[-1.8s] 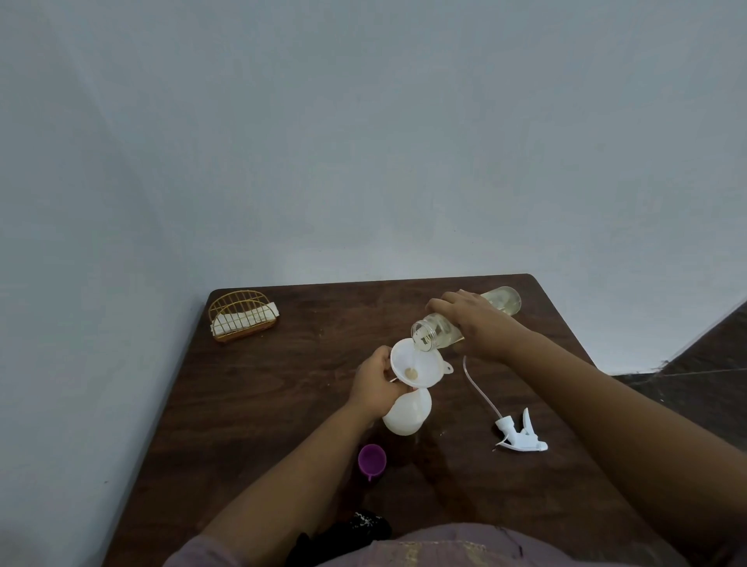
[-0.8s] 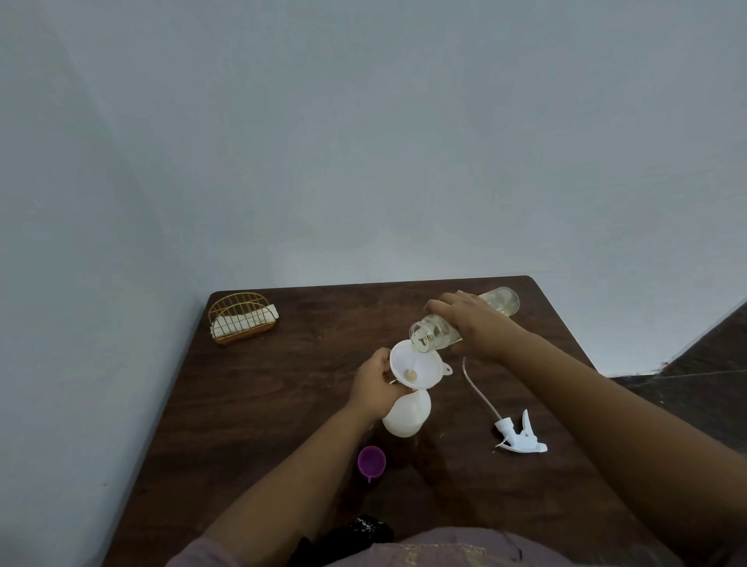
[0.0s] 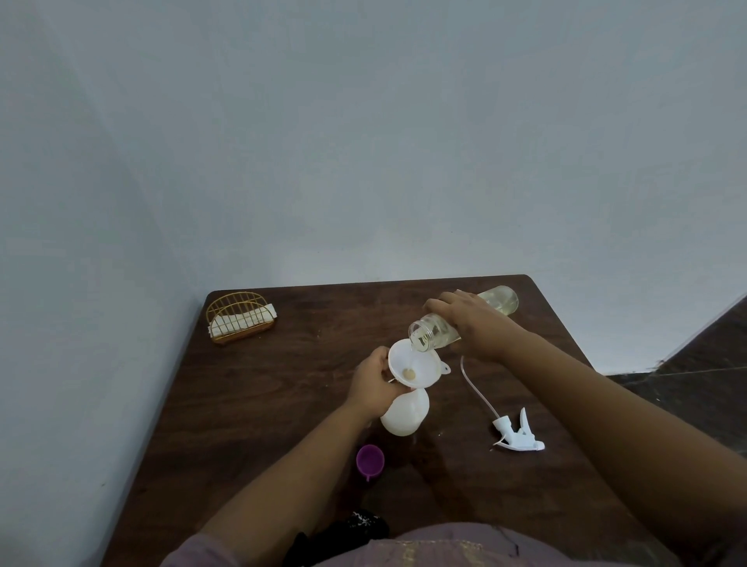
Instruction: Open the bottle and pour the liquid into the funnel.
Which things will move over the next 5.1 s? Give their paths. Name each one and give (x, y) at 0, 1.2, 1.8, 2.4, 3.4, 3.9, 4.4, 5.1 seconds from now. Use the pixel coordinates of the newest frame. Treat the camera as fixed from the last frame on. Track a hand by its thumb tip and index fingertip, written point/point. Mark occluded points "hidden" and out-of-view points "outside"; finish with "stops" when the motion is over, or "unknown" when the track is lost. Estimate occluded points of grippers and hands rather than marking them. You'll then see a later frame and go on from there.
clear bottle of pale yellow liquid: (463, 318) (463, 317) (463, 318) (464, 318) (462, 317) (461, 318) (461, 318) (478, 333)
left hand: (417, 383)/(401, 355) (417, 382)/(402, 356) (418, 382)/(402, 355) (401, 360)/(394, 336) (391, 359)/(396, 349) (390, 359)/(396, 349) (391, 358)/(395, 346) (422, 389)/(399, 329)

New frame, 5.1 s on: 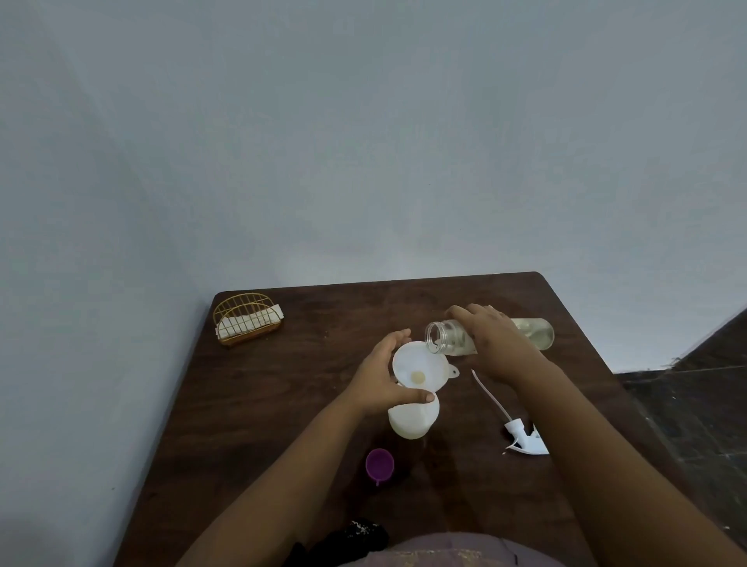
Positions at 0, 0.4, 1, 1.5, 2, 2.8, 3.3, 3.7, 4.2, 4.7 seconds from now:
left hand: (433, 394)/(408, 331) (435, 393)/(416, 342) stops

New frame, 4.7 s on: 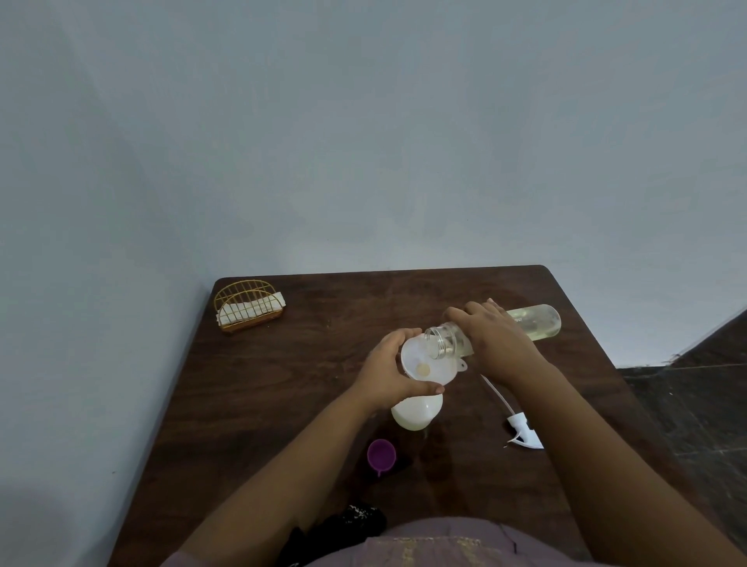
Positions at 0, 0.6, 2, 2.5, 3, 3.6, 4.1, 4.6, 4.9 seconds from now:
clear bottle of pale yellow liquid: (494, 331) (492, 330) (492, 328) (486, 326) (487, 324) (483, 322) (485, 320) stops
right hand: (458, 357)/(445, 320) (459, 353)/(444, 320) (458, 354)/(444, 317) (453, 355)/(439, 319) (453, 355)/(439, 320) (453, 352)/(433, 316) (456, 348)/(435, 316) (457, 338)/(436, 312) (457, 335)/(436, 309)

